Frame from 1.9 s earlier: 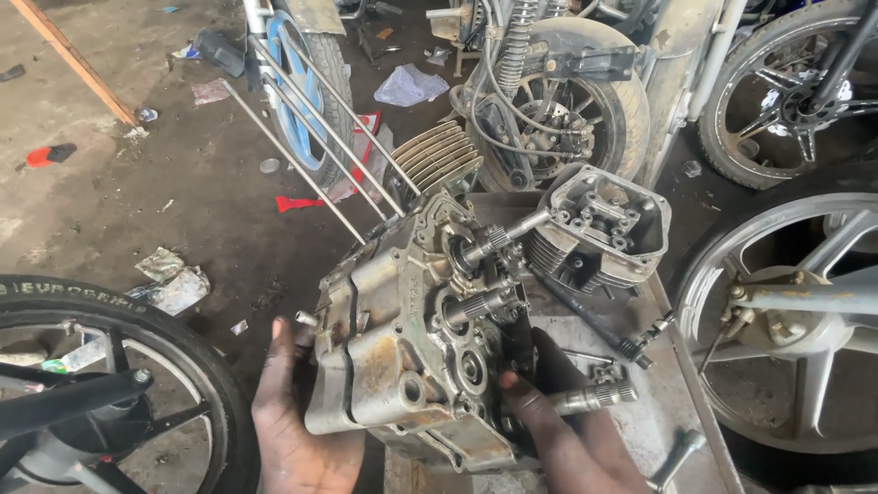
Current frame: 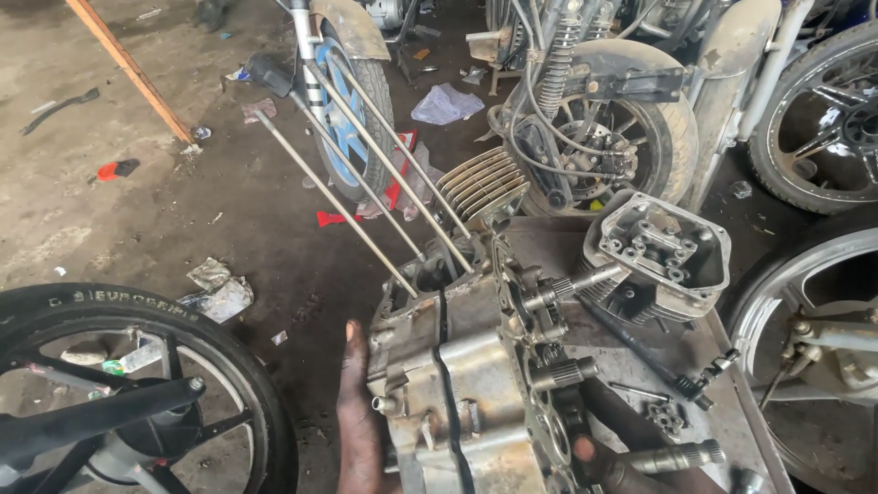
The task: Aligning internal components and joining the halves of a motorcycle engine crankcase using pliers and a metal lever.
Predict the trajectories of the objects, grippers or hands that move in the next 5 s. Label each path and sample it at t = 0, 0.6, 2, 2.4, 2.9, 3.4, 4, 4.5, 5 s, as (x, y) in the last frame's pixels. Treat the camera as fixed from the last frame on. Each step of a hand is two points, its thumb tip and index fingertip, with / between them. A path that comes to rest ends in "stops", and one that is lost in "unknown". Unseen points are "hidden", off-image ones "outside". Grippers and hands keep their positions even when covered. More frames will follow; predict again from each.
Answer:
motorcycle engine crankcase: (466, 377) (461, 379) (457, 393) (451, 390) (472, 403) (450, 394) (454, 394) (445, 388) (438, 376)
L-shaped metal socket wrench: hidden hidden (780, 376) (567, 405) (574, 400) (546, 417) (599, 400) (540, 434) (559, 442)
small flanged metal sleeve: hidden hidden (578, 468) hidden hidden hidden hidden hidden (543, 472)
left hand: (353, 312)/(426, 306) (349, 293)/(417, 293) (349, 325)/(414, 309) (348, 318)/(403, 311) (385, 312)/(437, 309) (364, 315)/(411, 302) (358, 315)/(407, 309) (350, 317)/(397, 310) (345, 320)/(409, 306)

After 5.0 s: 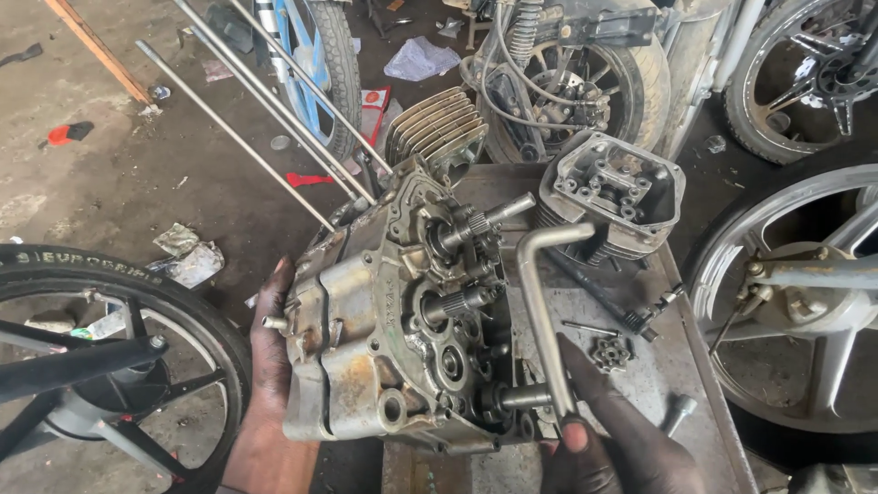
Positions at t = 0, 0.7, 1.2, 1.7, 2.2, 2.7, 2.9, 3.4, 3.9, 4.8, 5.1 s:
motorcycle engine crankcase: (391, 316) (389, 311) (389, 311) (390, 316) (379, 314) (375, 314) (371, 313) (384, 318) (380, 314) (383, 316) (387, 313)
L-shaped metal socket wrench: (501, 370) (530, 379) (507, 463) (554, 440) (610, 353) (574, 360) (523, 374) (527, 382) (550, 377) (540, 365) (535, 374)
small flanged metal sleeve: (494, 401) (490, 396) (489, 397) (488, 399) (475, 398) (471, 397) (471, 395) (482, 401) (474, 396) (481, 399) (485, 395)
left hand: (290, 260)/(362, 248) (289, 256)/(363, 244) (288, 262)/(364, 252) (283, 262)/(359, 252) (279, 265)/(354, 250) (262, 307)/(302, 265) (277, 271)/(347, 247) (273, 311)/(304, 263) (282, 275)/(341, 253) (281, 277)/(366, 254) (284, 269)/(350, 255)

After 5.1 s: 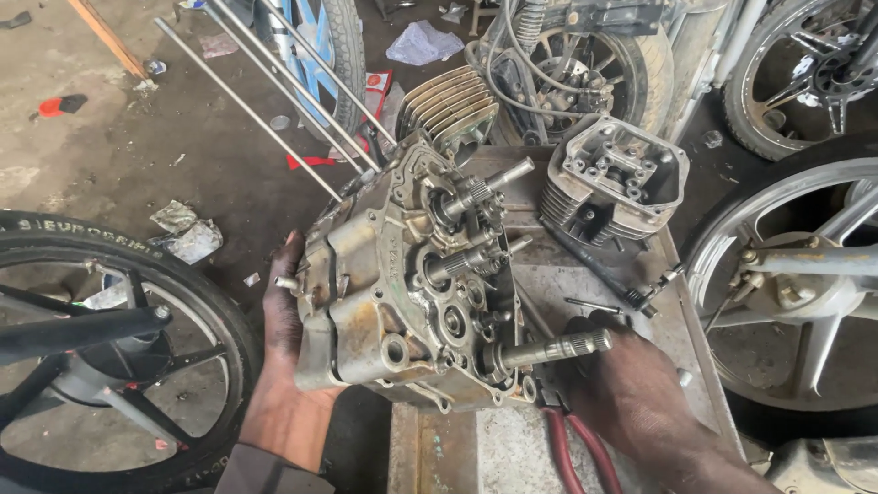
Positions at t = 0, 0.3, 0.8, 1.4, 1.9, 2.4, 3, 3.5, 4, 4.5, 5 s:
L-shaped metal socket wrench: (546, 333) (579, 405) (579, 405) (579, 405) (579, 405) (579, 405) (579, 405) (579, 405) hidden hidden hidden
left hand: (302, 229)/(365, 220) (300, 231)/(374, 212) (297, 230)/(366, 218) (297, 229)/(381, 213) (300, 229)/(366, 217) (300, 229)/(366, 218) (300, 228)/(380, 220) (299, 234)/(393, 212) (299, 236)/(365, 216) stops
right hand: (561, 355)/(573, 362) (542, 378)/(518, 330) (576, 338)/(584, 386) (575, 328)/(616, 388) (556, 359)/(549, 345) (555, 340)/(575, 378) (577, 330)/(612, 379) (573, 310)/(627, 383) (523, 375)/(519, 343) (505, 383)/(500, 345) (505, 380)/(497, 344)

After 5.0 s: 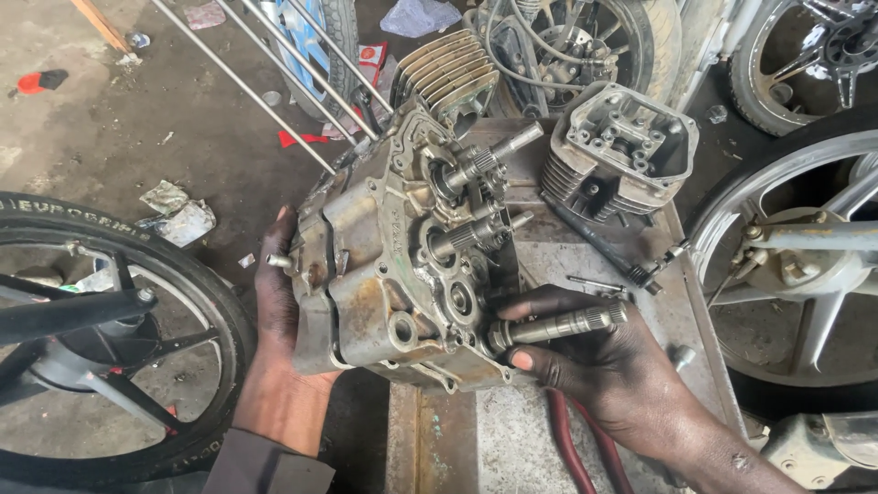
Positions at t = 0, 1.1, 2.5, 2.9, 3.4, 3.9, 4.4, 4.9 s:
small flanged metal sleeve: (501, 335) (500, 338) (502, 337) (512, 335) (560, 328) (552, 320) (566, 322) (615, 300)
left hand: (292, 206)/(361, 196) (294, 207)/(357, 193) (293, 206)/(352, 191) (294, 206)/(355, 191) (292, 204)/(381, 191) (292, 205)/(373, 186) (293, 206)/(371, 183) (287, 208)/(347, 200)
right hand: (508, 357)/(499, 321) (510, 359)/(498, 327) (512, 358)/(491, 323) (520, 356)/(505, 322) (543, 350)/(549, 319) (556, 352)/(544, 309) (557, 371)/(556, 300) (573, 355)/(601, 268)

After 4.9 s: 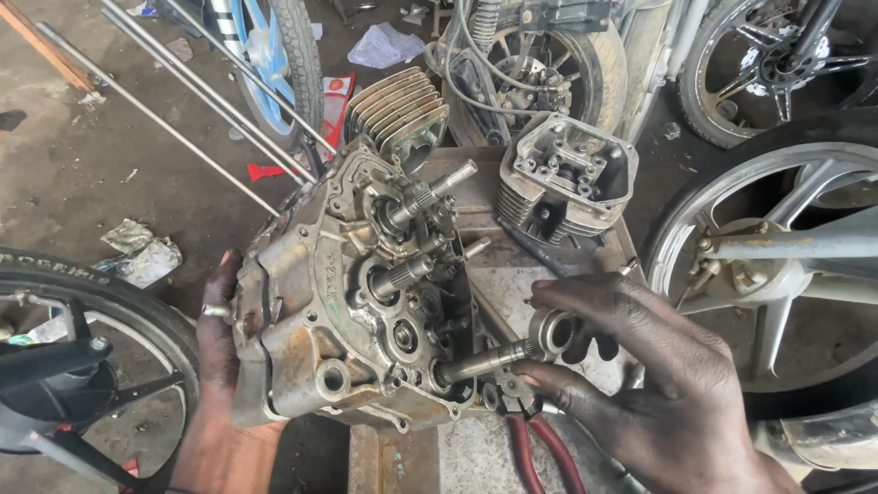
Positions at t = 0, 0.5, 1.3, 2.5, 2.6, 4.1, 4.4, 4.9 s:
small flanged metal sleeve: (553, 331) (525, 361) (581, 328) (470, 365) (463, 367) (452, 369) stops
left hand: (237, 251)/(302, 239) (237, 252)/(296, 241) (237, 251)/(309, 226) (236, 250)/(311, 231) (237, 250)/(316, 233) (238, 250)/(312, 230) (235, 250)/(330, 226) (238, 251)/(315, 230)
right hand: (518, 388)/(536, 301) (502, 395)/(514, 336) (533, 364)/(557, 304) (460, 409)/(479, 347) (461, 409)/(470, 353) (462, 395)/(453, 358) (460, 395)/(449, 355) (456, 395)/(452, 364)

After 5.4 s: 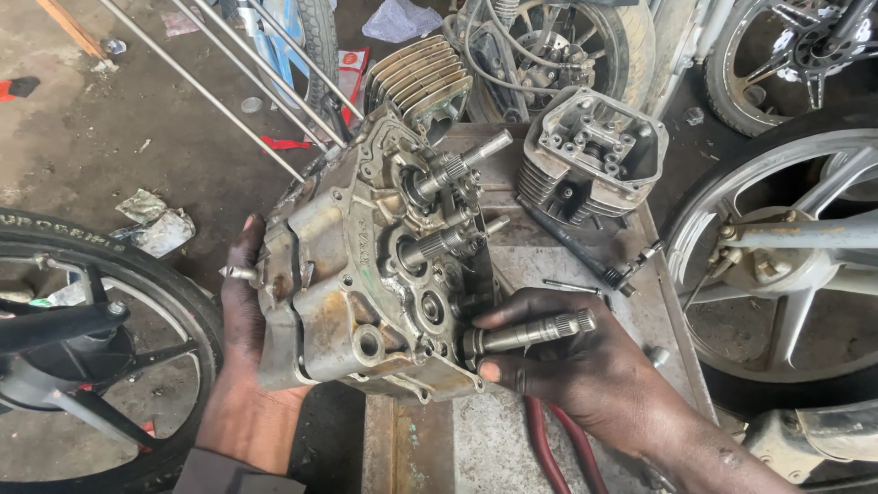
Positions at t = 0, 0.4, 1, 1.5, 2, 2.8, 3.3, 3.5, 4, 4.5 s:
left hand: (260, 216)/(352, 195) (263, 217)/(333, 201) (261, 215)/(351, 201) (262, 217)/(332, 205) (263, 215)/(330, 202) (262, 213)/(326, 197) (263, 215)/(330, 197) (263, 213)/(328, 194) (262, 214)/(341, 199) (262, 215)/(334, 201)

